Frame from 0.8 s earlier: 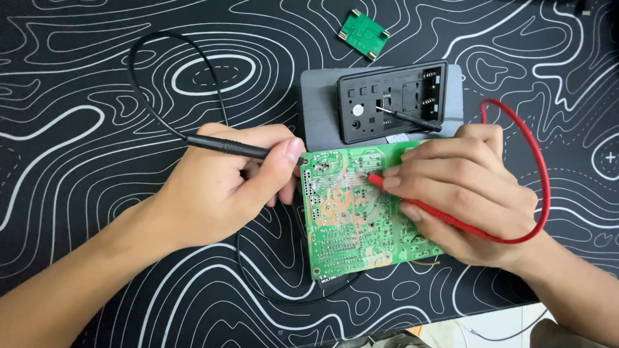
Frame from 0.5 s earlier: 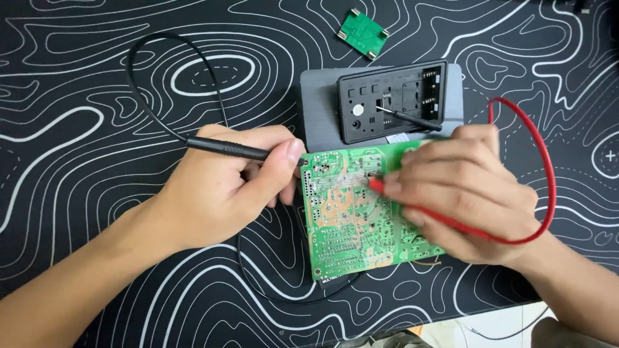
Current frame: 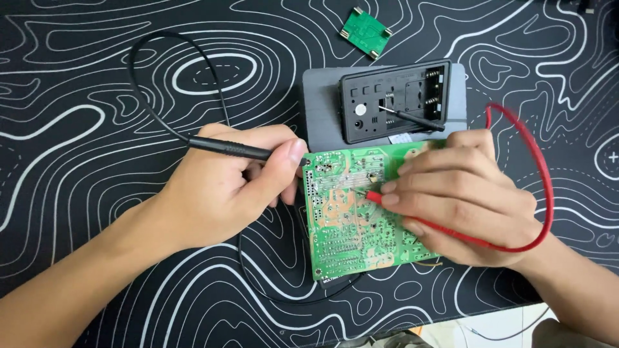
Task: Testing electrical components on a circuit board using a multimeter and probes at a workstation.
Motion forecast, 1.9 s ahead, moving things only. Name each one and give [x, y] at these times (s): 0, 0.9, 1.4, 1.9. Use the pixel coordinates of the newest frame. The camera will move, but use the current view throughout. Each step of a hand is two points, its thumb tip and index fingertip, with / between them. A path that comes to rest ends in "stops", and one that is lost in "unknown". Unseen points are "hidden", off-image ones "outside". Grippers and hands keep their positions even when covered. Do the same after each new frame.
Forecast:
red multimeter probe: [424, 219] [434, 209] [456, 220] [534, 189]
right hand: [405, 214]/[393, 196] [411, 210]/[399, 198] [435, 220]/[415, 204] [511, 169]/[487, 180]

